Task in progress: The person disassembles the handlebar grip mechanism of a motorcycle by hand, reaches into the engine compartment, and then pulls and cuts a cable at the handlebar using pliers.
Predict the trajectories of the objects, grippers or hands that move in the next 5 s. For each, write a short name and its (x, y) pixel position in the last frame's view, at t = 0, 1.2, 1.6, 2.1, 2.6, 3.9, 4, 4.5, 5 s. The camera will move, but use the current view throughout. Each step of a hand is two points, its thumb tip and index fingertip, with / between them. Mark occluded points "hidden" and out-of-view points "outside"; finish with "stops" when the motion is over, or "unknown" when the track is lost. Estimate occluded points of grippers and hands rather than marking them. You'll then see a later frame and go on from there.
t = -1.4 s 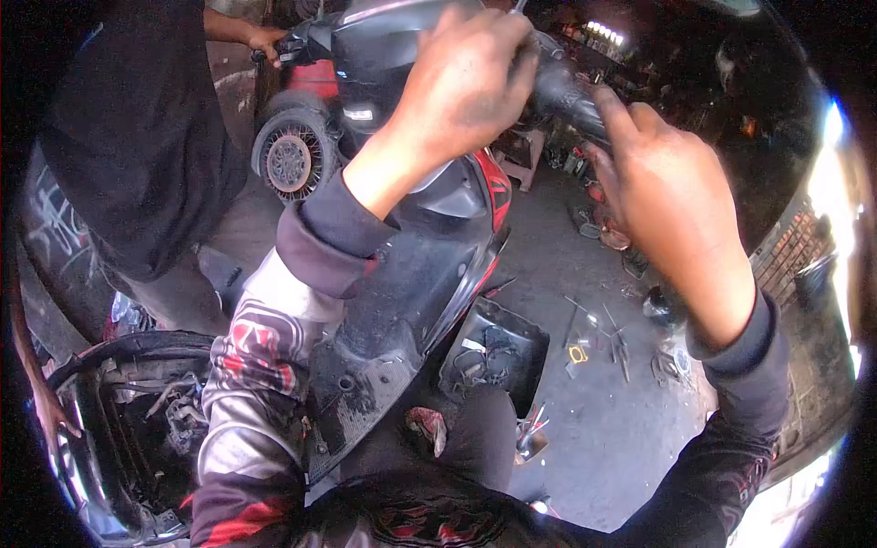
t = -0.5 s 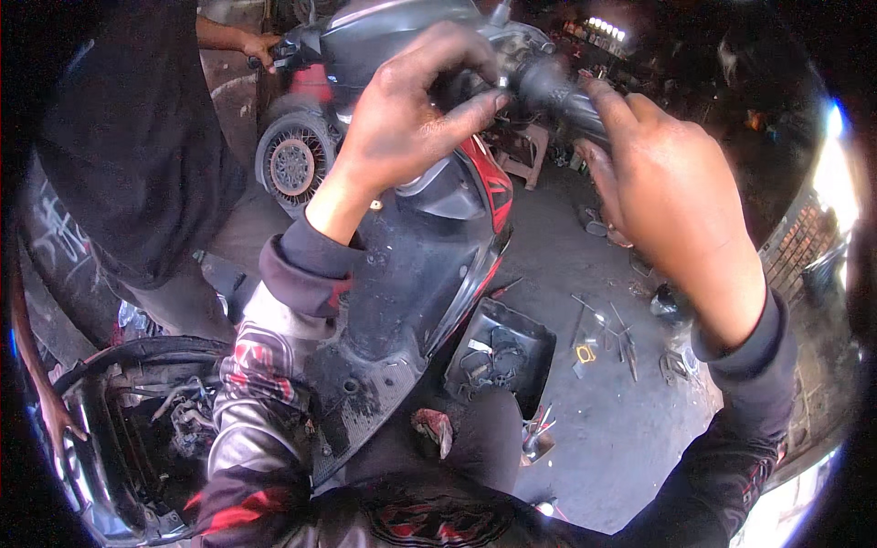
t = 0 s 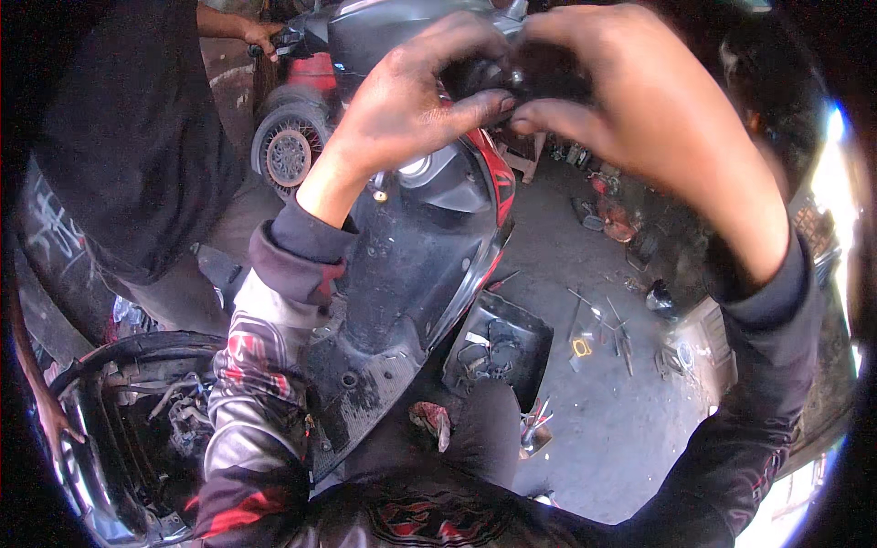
black motorcycle throttle grip: (586, 110) (586, 110) (586, 110) (586, 110) (586, 110) (603, 109) (602, 104) (607, 111) (608, 118)
left hand: (504, 102)/(496, 46) (531, 77)/(504, 22) (531, 70)/(512, 14) (504, 83)/(502, 32) (534, 72)/(523, 33) (538, 38)/(532, 26) (537, 38)/(530, 25) (539, 35)/(535, 28) (542, 35)/(541, 26)
right hand: (555, 107)/(555, 59) (581, 49)/(570, 32) (593, 45)/(581, 25) (595, 62)/(575, 37) (574, 34)/(561, 10) (610, 144)/(630, 83) (578, 137)/(615, 72) (633, 143)/(629, 89) (581, 112)/(611, 94)

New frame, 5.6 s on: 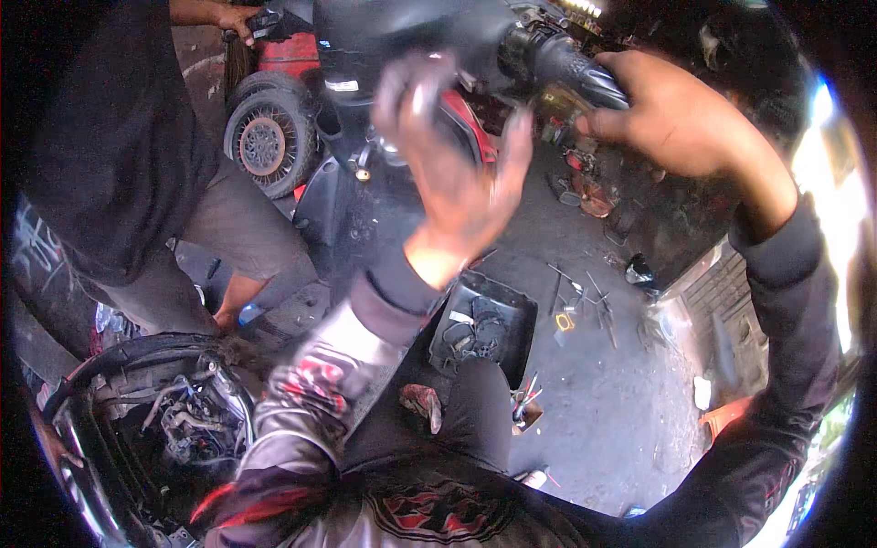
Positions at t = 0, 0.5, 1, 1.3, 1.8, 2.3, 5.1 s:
left hand: (523, 110)/(478, 65) (512, 93)/(522, 69) (510, 94)/(519, 60) (502, 98)/(522, 80) (508, 85)/(531, 69) (515, 91)/(537, 70) (510, 62)/(528, 52)
right hand: (587, 125)/(603, 88) (584, 108)/(578, 112) (614, 114)/(615, 71) (584, 108)/(600, 127) (612, 124)/(614, 76) (581, 123)/(593, 126) unknown

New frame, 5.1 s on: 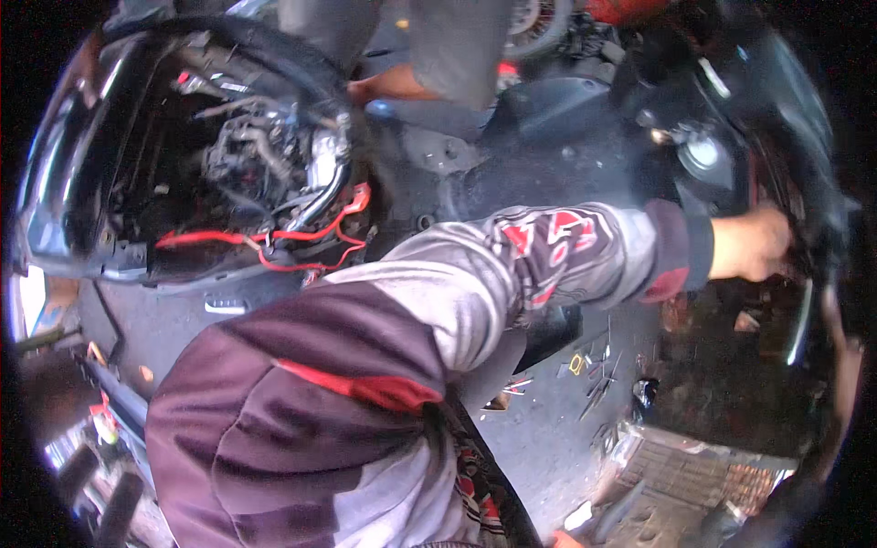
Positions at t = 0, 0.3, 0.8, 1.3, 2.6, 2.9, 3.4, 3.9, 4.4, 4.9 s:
black motorcycle throttle grip: hidden (817, 315) (820, 307) (820, 314) (825, 346) (825, 346) (824, 344) (825, 328) (824, 327) (825, 320)
left hand: (789, 222)/(801, 232) (807, 269)/(820, 282) (797, 242)/(813, 255) (793, 251)/(804, 261) unknown

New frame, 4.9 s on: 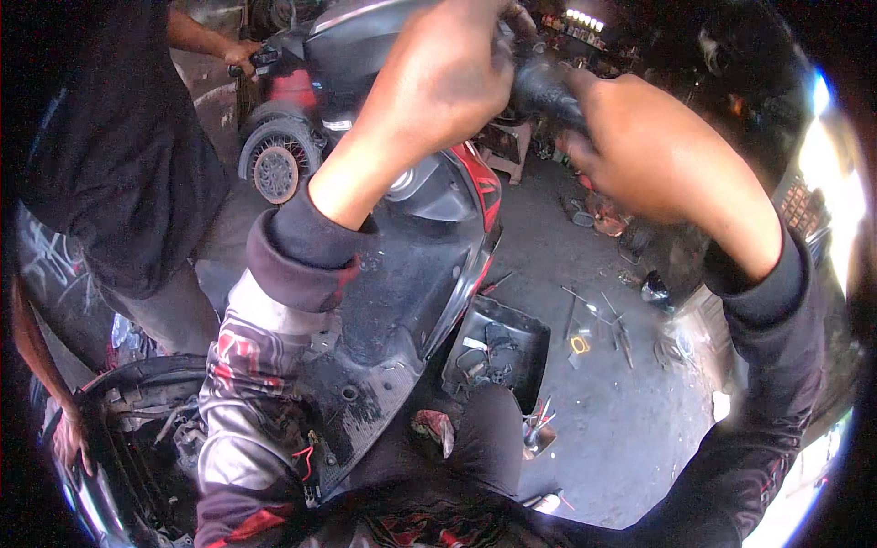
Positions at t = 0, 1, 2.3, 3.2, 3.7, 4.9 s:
left hand: (503, 44)/(514, 3) (508, 60)/(519, 35) (503, 57)/(515, 41) (491, 49)/(509, 43) (505, 50)/(513, 39) (513, 49)/(564, 14)
right hand: (574, 144)/(583, 107) (567, 137)/(584, 108) (583, 139)/(584, 134) (566, 130)/(583, 119) (563, 142)/(586, 135) (554, 142)/(586, 139)

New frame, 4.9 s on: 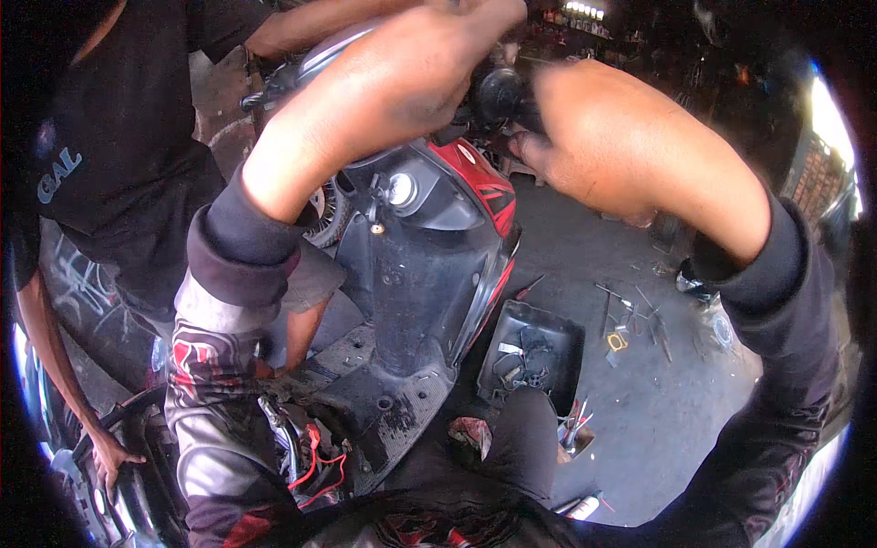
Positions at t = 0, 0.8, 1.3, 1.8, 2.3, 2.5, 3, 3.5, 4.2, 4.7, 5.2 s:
black motorcycle throttle grip: (532, 104) (535, 106) (534, 107) (534, 107) (534, 104) (534, 104) (536, 108) (531, 107) (541, 99) (555, 121) (560, 124)
left hand: (468, 59)/(509, 13) (465, 54)/(473, 44) (455, 53)/(480, 25) (452, 45)/(485, 8) (459, 47)/(493, 23) (451, 48)/(482, 33) (467, 55)/(494, 45) (468, 59)/(506, 39) (465, 64)/(504, 22) (472, 69)/(494, 49) (448, 127)/(416, 53)
right hand: (528, 140)/(564, 132) (536, 143)/(546, 109) (536, 149)/(553, 119) (532, 133)/(553, 112) (529, 133)/(556, 116) (525, 133)/(548, 115) (520, 124)/(546, 109) (522, 139)/(546, 124) (518, 114)/(544, 120) (517, 95)/(545, 138) (536, 80)/(543, 128)

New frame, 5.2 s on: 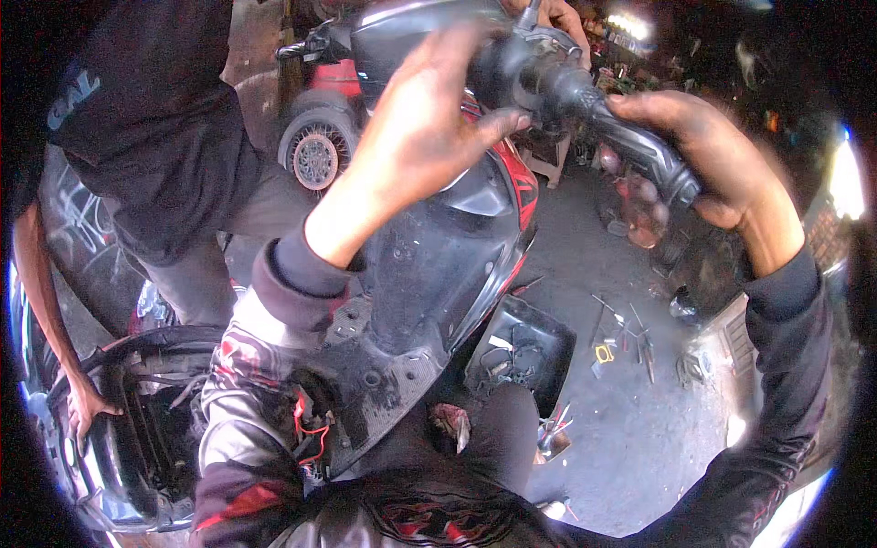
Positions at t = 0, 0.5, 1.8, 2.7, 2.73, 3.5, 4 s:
left hand: (514, 111)/(502, 31) (519, 100)/(518, 27) (529, 92)/(547, 34) (531, 103)/(548, 41) (535, 102)/(553, 42) (528, 97)/(557, 22) (513, 103)/(514, 48)
right hand: (611, 88)/(605, 134) (602, 118)/(611, 120) (598, 110)/(608, 151) (654, 135)/(601, 123) (634, 154)/(601, 133) (535, 130)/(554, 112) (565, 142)/(552, 125)

